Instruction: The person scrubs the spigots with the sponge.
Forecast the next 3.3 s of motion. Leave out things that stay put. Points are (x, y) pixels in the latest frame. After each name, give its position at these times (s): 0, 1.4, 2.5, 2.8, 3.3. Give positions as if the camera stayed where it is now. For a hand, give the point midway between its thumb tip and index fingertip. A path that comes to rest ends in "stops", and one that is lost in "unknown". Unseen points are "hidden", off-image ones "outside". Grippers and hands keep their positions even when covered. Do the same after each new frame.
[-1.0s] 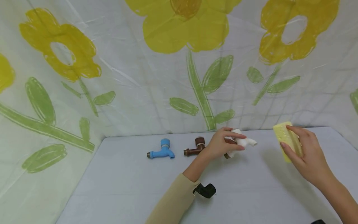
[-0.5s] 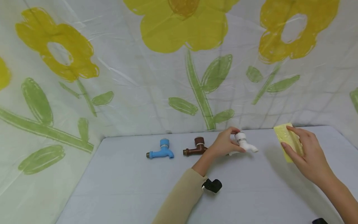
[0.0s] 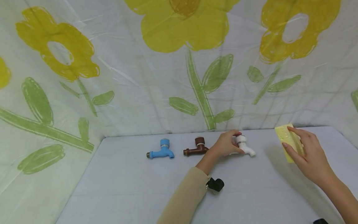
yellow sponge: (289, 142) (252, 138) (224, 137) (224, 137) hidden
left hand: (241, 143) (195, 141) (191, 151) (191, 150) unknown
right hand: (285, 135) (246, 134) (219, 134) (219, 135) unknown

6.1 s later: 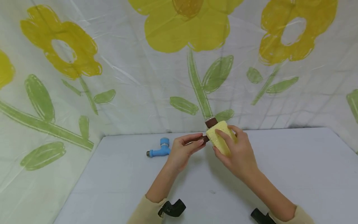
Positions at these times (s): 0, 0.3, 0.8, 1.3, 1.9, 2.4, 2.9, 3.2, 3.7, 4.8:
brown spigot: (208, 131) (207, 131) (206, 136) (207, 144) (208, 144) (207, 147) (206, 147) (204, 147) (204, 147) (202, 144)
yellow sponge: (220, 138) (218, 139) (217, 146) (216, 149) (217, 145) (216, 146) (217, 145) (219, 143) (222, 142) (226, 137)
left hand: (200, 139) (201, 138) (199, 138) (201, 139) (203, 139) (202, 139) (204, 140) (203, 141) (209, 146) (196, 133)
right hand: (213, 140) (211, 141) (212, 140) (212, 140) (213, 137) (213, 138) (214, 136) (216, 135) (219, 133) (225, 129)

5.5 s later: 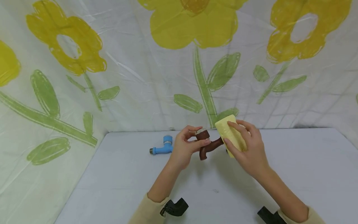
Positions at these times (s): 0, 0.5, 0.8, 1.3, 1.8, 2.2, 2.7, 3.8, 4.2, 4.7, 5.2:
brown spigot: (208, 145) (209, 144) (204, 142) (203, 141) (202, 138) (204, 138) (199, 133) (205, 141) (206, 140) (205, 140) (203, 134)
yellow sponge: (230, 134) (232, 132) (223, 138) (221, 140) (217, 143) (220, 142) (218, 144) (222, 142) (222, 141) (222, 140) (219, 142)
left hand: (204, 136) (203, 134) (200, 131) (198, 130) (197, 129) (199, 129) (199, 131) (208, 138) (208, 137) (203, 134) (198, 130)
right hand: (226, 133) (224, 133) (217, 139) (215, 142) (212, 145) (213, 145) (211, 146) (220, 145) (222, 142) (219, 142) (213, 144)

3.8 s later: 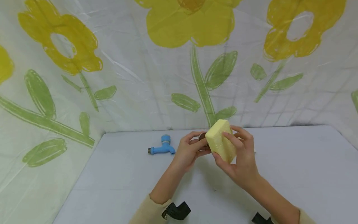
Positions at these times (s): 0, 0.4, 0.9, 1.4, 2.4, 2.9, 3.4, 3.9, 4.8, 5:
brown spigot: (203, 140) (204, 139) (203, 139) (201, 134) (191, 129) (193, 128) (192, 127) (190, 130) (209, 133) (202, 136)
yellow sponge: (220, 141) (220, 140) (220, 139) (217, 141) (211, 146) (214, 145) (217, 145) (215, 146) (221, 139) (221, 138)
left hand: (206, 137) (206, 136) (201, 133) (196, 129) (184, 124) (186, 124) (184, 125) (183, 125) (206, 134) (201, 131)
right hand: (218, 144) (220, 141) (217, 141) (212, 143) (206, 149) (209, 148) (212, 147) (210, 148) (215, 140) (214, 140)

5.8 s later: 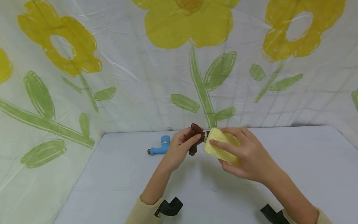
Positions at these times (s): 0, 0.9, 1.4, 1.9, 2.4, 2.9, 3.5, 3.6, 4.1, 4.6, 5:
brown spigot: (197, 137) (202, 140) (211, 150) (211, 149) (206, 144) (200, 143) (200, 146) (199, 145) (195, 139) (196, 137) (189, 133)
yellow sponge: (222, 145) (227, 143) (234, 151) (236, 150) (233, 142) (224, 143) (223, 142) (222, 142) (221, 142) (221, 141) (221, 139)
left hand: (201, 135) (203, 142) (205, 149) (205, 148) (203, 143) (201, 136) (200, 133) (199, 134) (194, 135) (192, 133) (186, 129)
right hand: (215, 149) (218, 144) (225, 142) (227, 139) (223, 144) (215, 149) (214, 149) (214, 149) (214, 151) (215, 150) (215, 147)

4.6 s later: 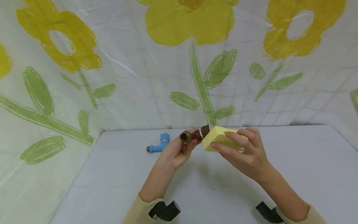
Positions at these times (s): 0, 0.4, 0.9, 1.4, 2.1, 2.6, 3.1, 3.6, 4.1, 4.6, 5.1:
brown spigot: (195, 135) (189, 131) (193, 134) (207, 143) (197, 136) (203, 142) (196, 137) (200, 139) (199, 137) (191, 135) (194, 136)
yellow sponge: (221, 139) (221, 137) (228, 131) (228, 138) (221, 137) (226, 137) (220, 135) (228, 130) (231, 130) (236, 130) (242, 130)
left hand: (192, 132) (185, 128) (190, 130) (202, 136) (193, 131) (200, 135) (194, 131) (198, 133) (195, 129) (187, 127) (193, 132)
right hand: (214, 148) (215, 145) (220, 135) (224, 130) (220, 139) (222, 133) (218, 143) (222, 130) (226, 129) (231, 129) (236, 128)

